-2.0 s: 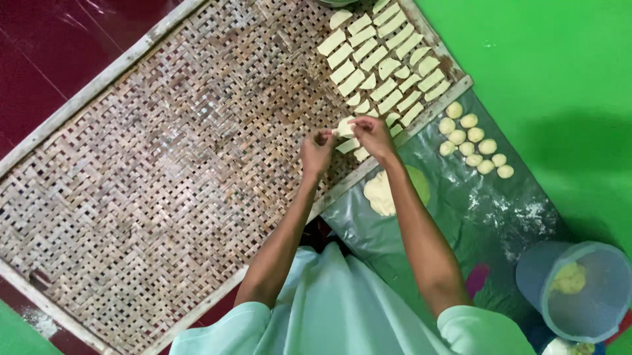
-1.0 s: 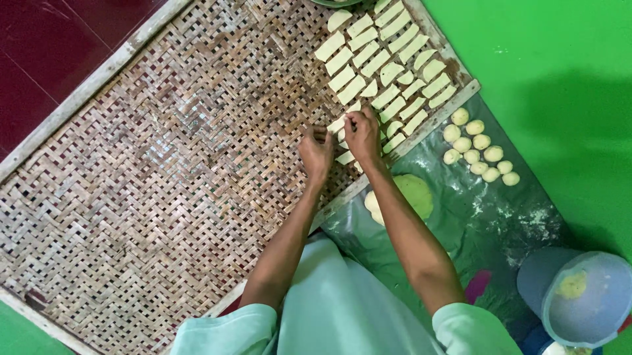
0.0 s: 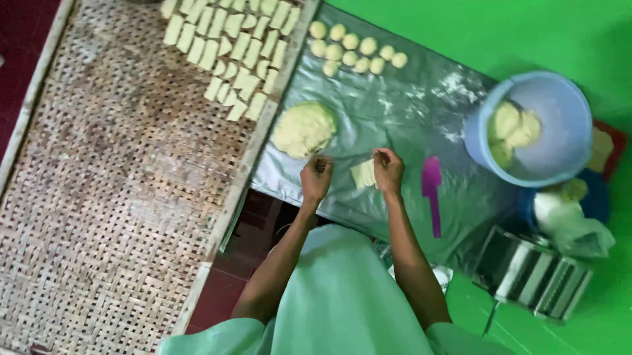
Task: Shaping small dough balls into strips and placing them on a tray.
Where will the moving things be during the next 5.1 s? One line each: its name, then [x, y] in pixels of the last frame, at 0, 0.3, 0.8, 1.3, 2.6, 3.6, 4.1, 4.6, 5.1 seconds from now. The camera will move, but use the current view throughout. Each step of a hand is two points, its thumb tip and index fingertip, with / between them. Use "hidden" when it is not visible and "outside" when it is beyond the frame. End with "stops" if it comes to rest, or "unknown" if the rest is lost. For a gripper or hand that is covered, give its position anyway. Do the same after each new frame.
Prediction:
flat dough strip: [371, 173] [371, 173] [391, 177] [399, 173] [227, 112] [199, 82] [195, 81] [189, 89] [189, 89]
left hand: [330, 165]/[329, 162] [362, 187]/[362, 178] [377, 195]/[374, 179] [385, 200]/[390, 177] [230, 121]/[226, 123] [206, 93]/[205, 95] [205, 96]/[202, 96] [244, 126]/[245, 129] [332, 161]/[330, 159]
right hand: [375, 154]/[374, 151] [397, 173]/[398, 166] [394, 170]/[396, 167] [410, 169]/[410, 166] [233, 102]/[234, 97] [208, 77]/[203, 71] [206, 73]/[200, 72] [263, 87]/[257, 72] [348, 145]/[345, 138]

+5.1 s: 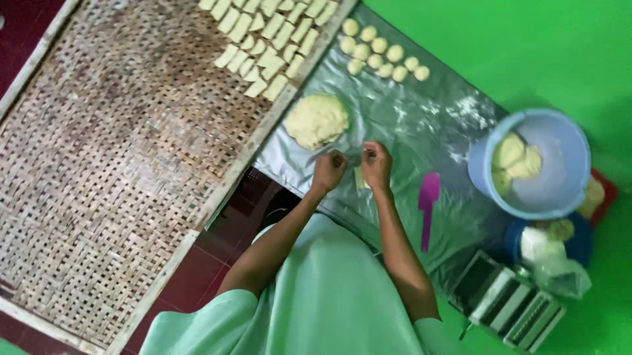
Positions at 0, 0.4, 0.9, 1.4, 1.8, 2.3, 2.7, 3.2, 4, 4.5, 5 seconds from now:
flat dough strip: hidden [368, 175] [369, 177] [371, 162] [344, 146] [250, 102] [226, 67] [227, 61] [217, 69] stops
left hand: [346, 164]/[345, 162] [362, 180]/[362, 167] [361, 183]/[363, 166] [371, 172]/[369, 166] [345, 159]/[339, 143] [249, 115]/[246, 114] [224, 78]/[220, 78] [225, 73]/[223, 71] [215, 85]/[219, 85] [303, 154]/[305, 156] [352, 198]/[351, 187]
right hand: [366, 151]/[364, 144] [373, 174]/[376, 163] [378, 172]/[381, 170] [382, 156]/[384, 152] [354, 132]/[347, 131] [255, 95]/[253, 86] [233, 57]/[230, 52] [238, 53]/[234, 47] [263, 54]/[262, 50] [323, 138]/[320, 132] [371, 192]/[374, 183]

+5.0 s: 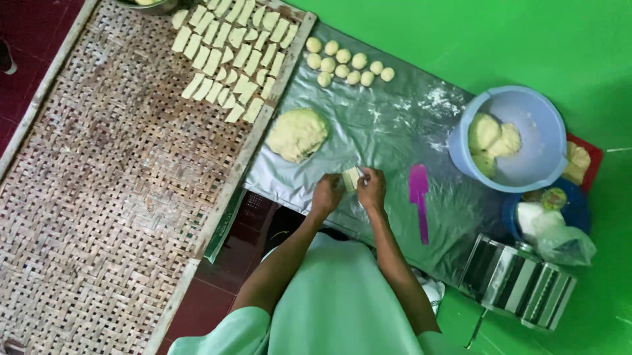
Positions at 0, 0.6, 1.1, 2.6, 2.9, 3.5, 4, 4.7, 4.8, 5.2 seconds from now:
flat dough strip: [348, 180] [354, 179] [359, 183] [187, 84] [194, 85] [194, 85] [195, 84] [180, 84] [179, 81] [185, 74]
flat dough strip: [354, 177] [358, 177] [363, 180] [180, 80] [187, 81] [185, 80] [184, 79] [161, 73] [162, 73] [168, 75]
left hand: [342, 188]/[340, 177] [349, 182]/[349, 174] [352, 178]/[350, 173] [198, 98]/[197, 101] [203, 96]/[203, 101] [197, 95]/[198, 99] [193, 99]/[192, 103] [175, 90]/[172, 90] [174, 87]/[169, 87] [174, 86]/[161, 79]
right hand: [360, 180]/[361, 171] [361, 175]/[362, 169] [367, 180]/[366, 176] [195, 74]/[198, 72] [201, 78]/[199, 74] [206, 78]/[203, 74] [203, 73]/[200, 71] [185, 77]/[183, 75] [184, 73]/[182, 67] [193, 70]/[189, 67]

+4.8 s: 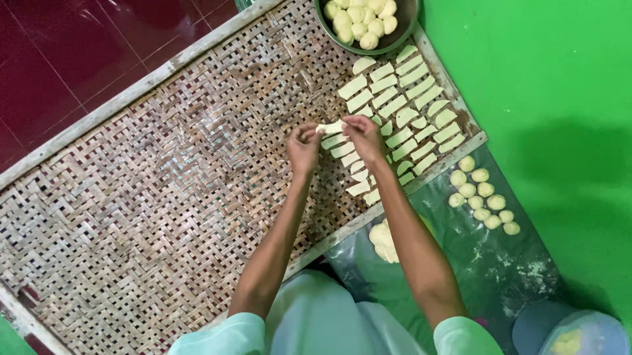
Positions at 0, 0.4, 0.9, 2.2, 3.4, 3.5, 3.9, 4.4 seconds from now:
flat dough strip: [331, 129] [345, 121] stops
flat dough strip: [331, 127] [329, 123] [333, 112] [335, 109] [365, 120] stops
small dough ball: [456, 200] [456, 200] [456, 200] [456, 200] [456, 200] [456, 200] [465, 193] [470, 214]
left hand: [323, 131]/[314, 123] [319, 124]/[311, 110] [325, 117]/[317, 106] [323, 122]/[325, 113] [428, 259]/[443, 241] [428, 258]/[445, 227] [416, 251]/[444, 224] [415, 259]/[449, 226]
right hand: [342, 128]/[344, 119] [342, 115]/[341, 110] [348, 120]/[347, 109] [348, 109]/[347, 108] [426, 255]/[429, 250] [433, 249]/[435, 244] [456, 189]/[467, 189] [470, 212]/[464, 207]

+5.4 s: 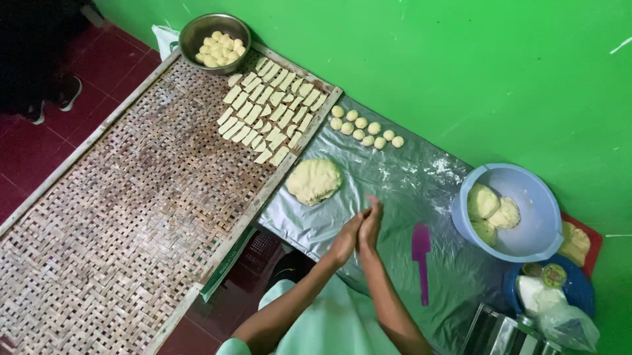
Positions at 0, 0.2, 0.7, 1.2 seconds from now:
small dough ball: [357, 207] [356, 222] [331, 234] [344, 223]
left hand: [360, 210]/[371, 206] [363, 219]/[370, 218] [334, 213]/[340, 229] [351, 227]/[355, 227]
right hand: [377, 203]/[369, 202] [381, 201]/[373, 196] [323, 253]/[328, 219] [339, 244]/[344, 209]

